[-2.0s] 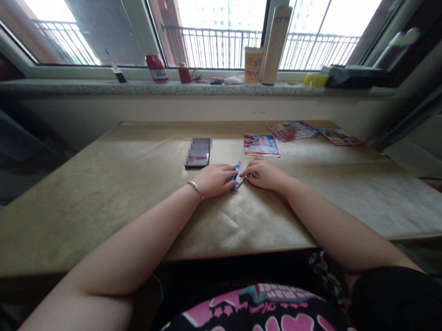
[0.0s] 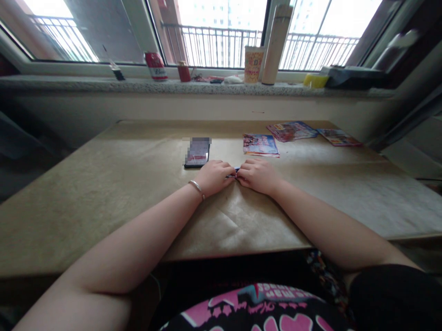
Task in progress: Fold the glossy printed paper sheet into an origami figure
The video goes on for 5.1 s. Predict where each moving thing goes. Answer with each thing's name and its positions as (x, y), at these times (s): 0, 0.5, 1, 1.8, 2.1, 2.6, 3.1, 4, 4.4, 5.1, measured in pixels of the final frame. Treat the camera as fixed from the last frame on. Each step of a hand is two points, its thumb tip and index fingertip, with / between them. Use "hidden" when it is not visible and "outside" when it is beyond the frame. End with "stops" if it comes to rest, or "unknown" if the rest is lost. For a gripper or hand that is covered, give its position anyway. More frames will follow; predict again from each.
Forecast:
right hand: (239, 179)/(240, 178) (238, 178)/(238, 178) (238, 178)/(237, 177) (240, 176)/(241, 177) (240, 175)/(242, 178) (242, 175)/(240, 175) (243, 177)/(240, 177) (243, 177)/(240, 179) (245, 179)/(238, 178) (250, 177)/(242, 179)

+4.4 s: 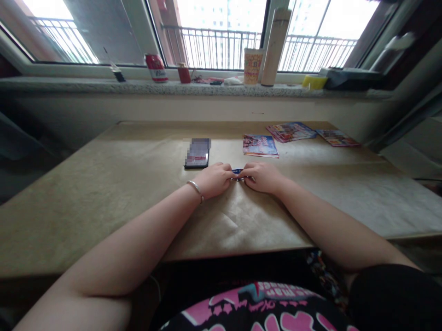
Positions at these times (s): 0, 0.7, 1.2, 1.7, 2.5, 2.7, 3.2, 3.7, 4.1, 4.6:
left hand: (229, 179)/(236, 180) (228, 180)/(236, 180) (228, 179)/(231, 181) (222, 178)/(231, 181) (221, 177)/(228, 182) (224, 177)/(228, 180) (230, 175)/(231, 172) (233, 178)/(240, 161) (233, 176)/(240, 165) (233, 180)/(235, 176)
right hand: (245, 179)/(238, 179) (250, 177)/(242, 179) (250, 178)/(242, 180) (252, 178)/(245, 181) (253, 178)/(244, 181) (253, 176)/(244, 179) (245, 171)/(242, 170) (242, 174)/(241, 169) (244, 174)/(244, 173) (245, 177)/(242, 177)

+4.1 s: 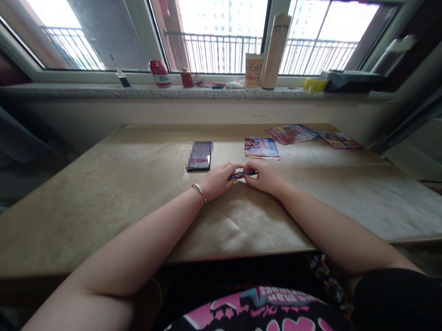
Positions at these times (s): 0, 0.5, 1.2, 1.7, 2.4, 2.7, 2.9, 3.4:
left hand: (235, 179)/(242, 168) (235, 183)/(237, 178) stops
right hand: (246, 177)/(246, 176) (247, 180)/(244, 179) (244, 183)/(243, 183) (245, 183)/(242, 184) (242, 184)/(240, 183) (242, 181)/(240, 182) stops

